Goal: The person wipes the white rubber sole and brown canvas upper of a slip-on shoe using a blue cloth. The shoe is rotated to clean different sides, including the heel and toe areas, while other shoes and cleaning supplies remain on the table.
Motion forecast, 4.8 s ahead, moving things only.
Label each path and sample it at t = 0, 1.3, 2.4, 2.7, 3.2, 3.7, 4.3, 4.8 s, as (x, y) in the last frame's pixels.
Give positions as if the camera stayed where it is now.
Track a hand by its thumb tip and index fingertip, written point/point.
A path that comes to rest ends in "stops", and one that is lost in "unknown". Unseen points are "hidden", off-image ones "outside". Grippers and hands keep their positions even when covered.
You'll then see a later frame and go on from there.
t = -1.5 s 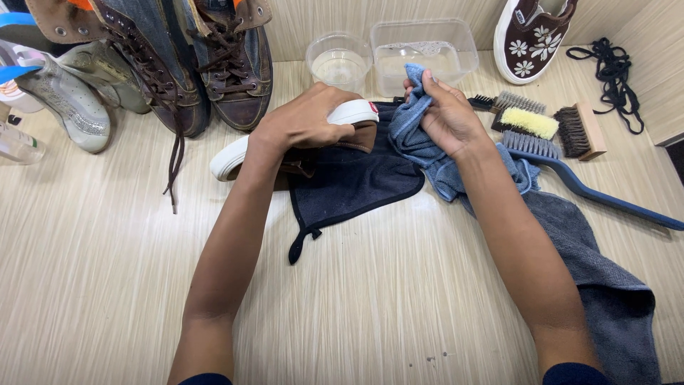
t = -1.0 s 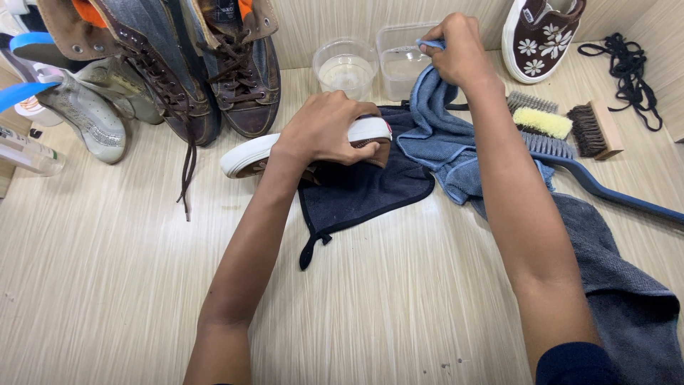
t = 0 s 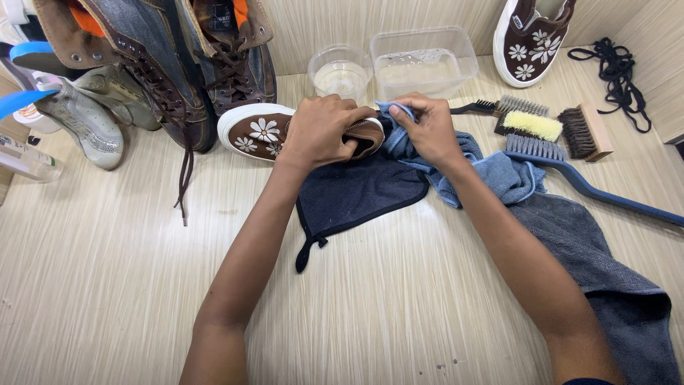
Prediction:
brown slip-on shoe with white flowers: (299, 134) (299, 132) (303, 138) (305, 142) (306, 148) (305, 151) (306, 155) (306, 176)
light blue cloth: (474, 169) (473, 161) (467, 156) (468, 156) (467, 165) (467, 165) (467, 165) (467, 171)
dark navy cloth with loop: (359, 189) (359, 189) (359, 189) (359, 189) (359, 189) (359, 189) (359, 189) (358, 204)
left hand: (350, 144)/(367, 117) (342, 115)/(358, 109) (351, 113)/(356, 116) (350, 112)/(353, 118) (347, 114)/(356, 119) (350, 121)/(359, 120) (351, 125)/(358, 123) (353, 144)/(357, 145)
right hand: (388, 106)/(385, 103) (389, 122)/(380, 112) (383, 114)/(374, 107) (381, 110)/(373, 104) (382, 113)/(374, 108) (381, 119)/(370, 114) (381, 123)/(371, 117) (385, 140)/(373, 136)

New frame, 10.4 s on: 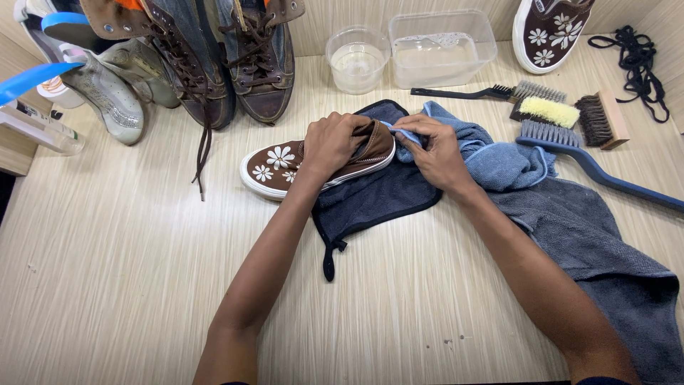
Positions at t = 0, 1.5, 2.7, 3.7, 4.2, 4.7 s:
right hand: (394, 131)/(389, 130) (402, 135)/(388, 125) (397, 134)/(383, 122) (397, 132)/(385, 117) (397, 131)/(387, 102) (397, 129)/(387, 100)

